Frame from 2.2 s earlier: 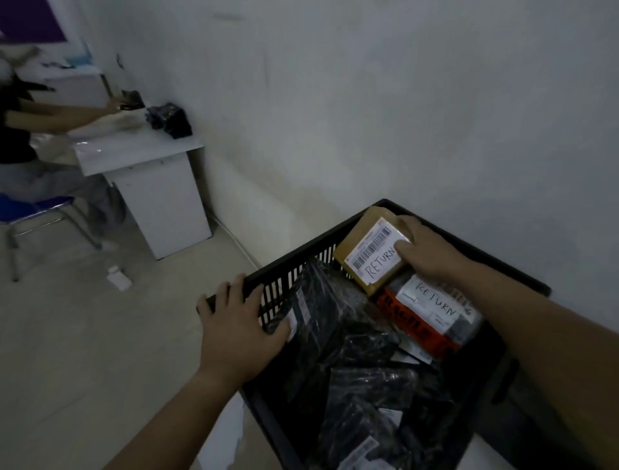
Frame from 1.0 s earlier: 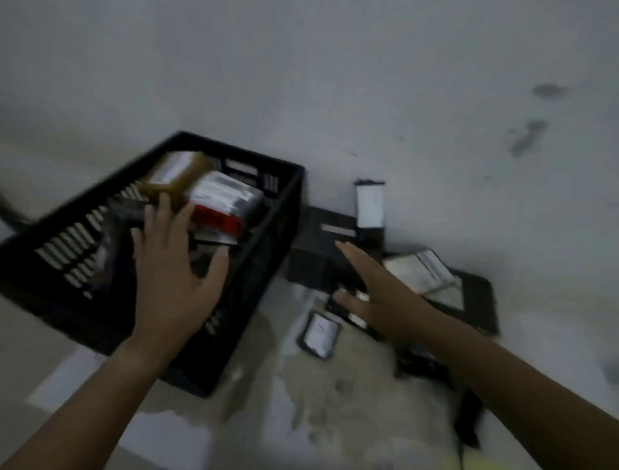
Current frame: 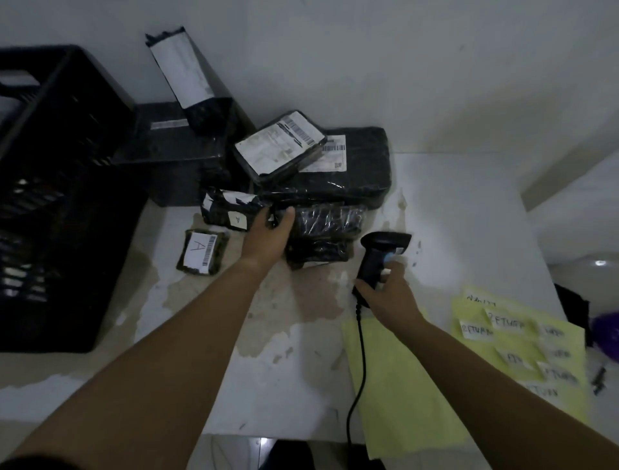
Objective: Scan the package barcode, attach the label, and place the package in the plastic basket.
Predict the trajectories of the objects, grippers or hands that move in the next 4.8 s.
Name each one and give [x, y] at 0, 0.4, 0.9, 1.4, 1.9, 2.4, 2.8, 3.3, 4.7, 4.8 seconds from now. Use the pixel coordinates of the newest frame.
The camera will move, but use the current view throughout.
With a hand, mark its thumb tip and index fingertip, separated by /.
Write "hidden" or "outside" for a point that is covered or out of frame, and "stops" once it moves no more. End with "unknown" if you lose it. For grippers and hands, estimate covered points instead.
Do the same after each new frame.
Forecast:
flat black package with large white shipping label: [324, 221] [327, 226] [228, 243] [184, 329] [201, 322] [196, 282] [195, 279] [200, 277] [294, 328] [296, 329]
black handheld barcode scanner: [375, 260] [379, 258] [367, 269] [272, 304] [246, 312] [232, 303] [215, 314] [212, 311] [371, 256] [371, 251]
left hand: [297, 203]/[280, 206] [296, 210]/[280, 222] [213, 285]/[211, 264] [200, 298]/[199, 280] [208, 315]/[194, 304] [199, 298]/[188, 258] [200, 292]/[187, 265] [199, 290]/[187, 262] [279, 327]/[283, 307] [282, 328]/[285, 308]
right hand: [357, 281]/[377, 268] [354, 276]/[384, 260] [354, 301]/[351, 273] [256, 320]/[256, 318] [234, 319]/[233, 322] [216, 322]/[228, 330] [199, 340]/[208, 348] [195, 335]/[205, 343] [353, 264]/[380, 257] [351, 262]/[381, 254]

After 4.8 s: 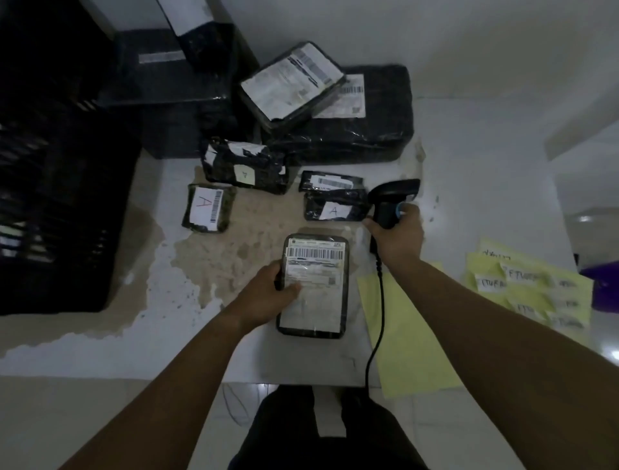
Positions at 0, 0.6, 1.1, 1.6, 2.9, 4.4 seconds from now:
white handwritten RETURN label: [490, 283] [490, 283] [490, 283] [494, 284] [311, 281] [310, 276]
left hand: [300, 284]/[300, 265] [308, 294]/[281, 257] [428, 346]/[439, 299] [432, 347]/[436, 297] [299, 275]/[296, 283] [285, 264]/[291, 269]
right hand: [368, 218]/[398, 209] [475, 322]/[481, 303] [503, 290]/[509, 284] [511, 286]/[516, 290] [324, 279]/[328, 286] [334, 268]/[330, 253]

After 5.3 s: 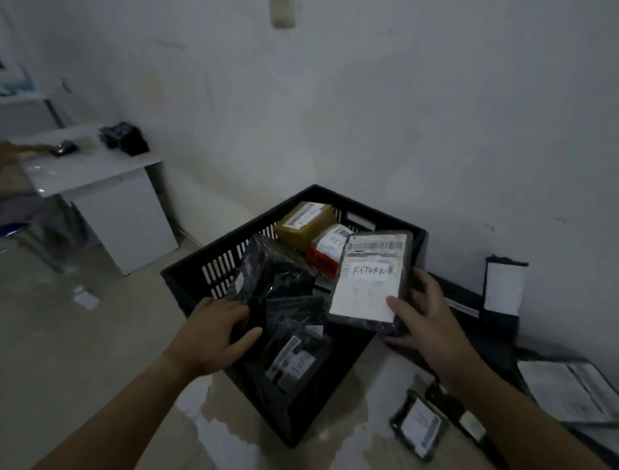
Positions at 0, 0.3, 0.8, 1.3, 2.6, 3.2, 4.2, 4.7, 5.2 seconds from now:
flat black package with large white shipping label: [370, 281] [331, 259] [340, 255] [336, 262] stops
white handwritten RETURN label: [370, 270] [326, 264] [342, 250] [336, 258] hidden [335, 255] stops
left hand: [259, 320]/[235, 333] [245, 317]/[228, 329] [247, 320]/[228, 326] [244, 322]/[227, 327] outside outside outside outside outside
right hand: [391, 298]/[412, 263] [342, 280]/[344, 233] [358, 244]/[356, 233] [354, 264]/[357, 241] outside outside outside outside outside

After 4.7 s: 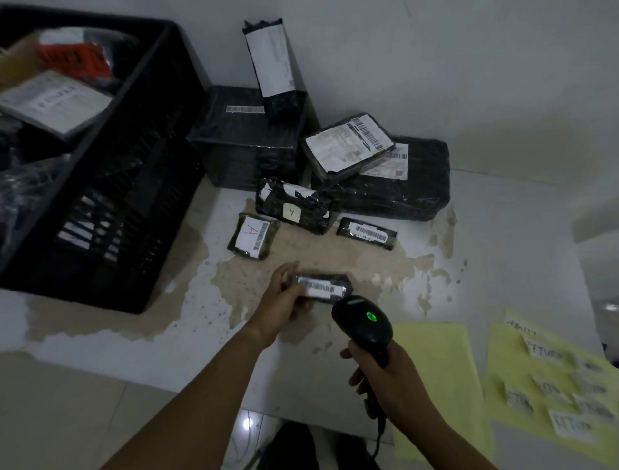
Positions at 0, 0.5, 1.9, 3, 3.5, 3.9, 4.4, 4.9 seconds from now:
small black package with barcode and A sticker: [320, 287] [321, 289] [318, 283] [348, 298] [387, 328] [454, 368] [446, 365] [448, 362]
black handheld barcode scanner: [368, 337] [349, 331] [356, 343] [411, 276] stops
left hand: [303, 281]/[302, 268] [289, 294]/[295, 286] [290, 293]/[294, 284] [330, 291]/[327, 280] [364, 320]/[365, 307] [437, 353]/[424, 332] [418, 365]/[416, 329] [424, 358]/[417, 327]
right hand: [350, 344]/[348, 355] [333, 338]/[329, 353] [340, 351]/[334, 372] [388, 279]/[412, 280] [432, 319]/[449, 309] [551, 341]/[552, 329] [530, 347]/[523, 339] [536, 351]/[529, 336]

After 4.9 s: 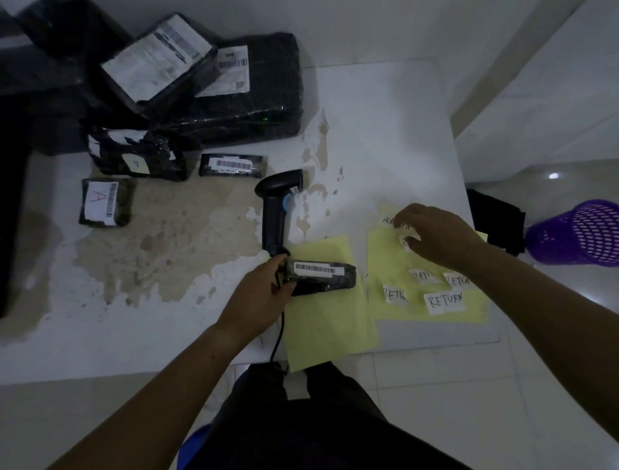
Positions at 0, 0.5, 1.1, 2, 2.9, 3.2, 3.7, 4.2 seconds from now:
small black package with barcode and A sticker: [320, 275] [323, 273] [322, 267] [319, 269] [326, 269] [326, 262] [323, 261] [151, 200]
white handwritten RETURN label: [410, 239] [408, 244] [366, 262] [315, 274] [320, 272] [322, 266] [320, 265] [138, 206]
left hand: [293, 279]/[289, 251] [297, 273]/[295, 277] [296, 264]/[285, 268] [302, 267]/[302, 271] [305, 268]/[295, 269] [311, 265]/[291, 258] [290, 259]/[293, 256] [1, 226]/outside
right hand: [407, 241]/[399, 229] [406, 247]/[411, 247] [369, 262]/[373, 263] [334, 271]/[338, 266] [333, 262]/[344, 260] [334, 256]/[345, 242] [342, 257]/[350, 240] [193, 206]/[197, 179]

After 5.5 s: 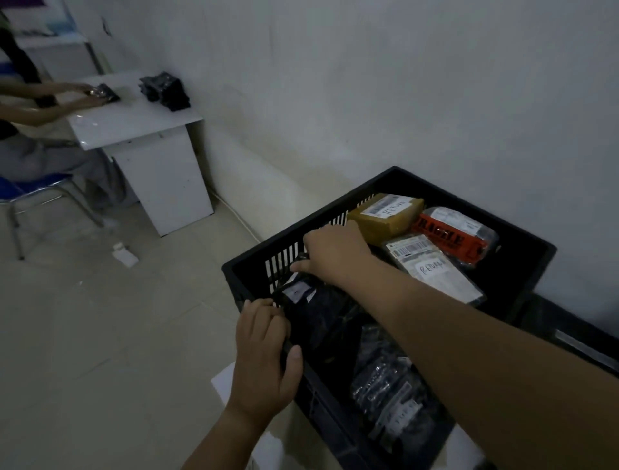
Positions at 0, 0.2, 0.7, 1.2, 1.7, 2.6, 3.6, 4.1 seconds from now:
left hand: [292, 329]/[281, 340] [293, 329]/[281, 340] [301, 332]/[290, 342] outside outside outside outside outside
right hand: [288, 263]/[311, 249] [295, 247]/[304, 243] [413, 332]/[400, 293] outside unknown

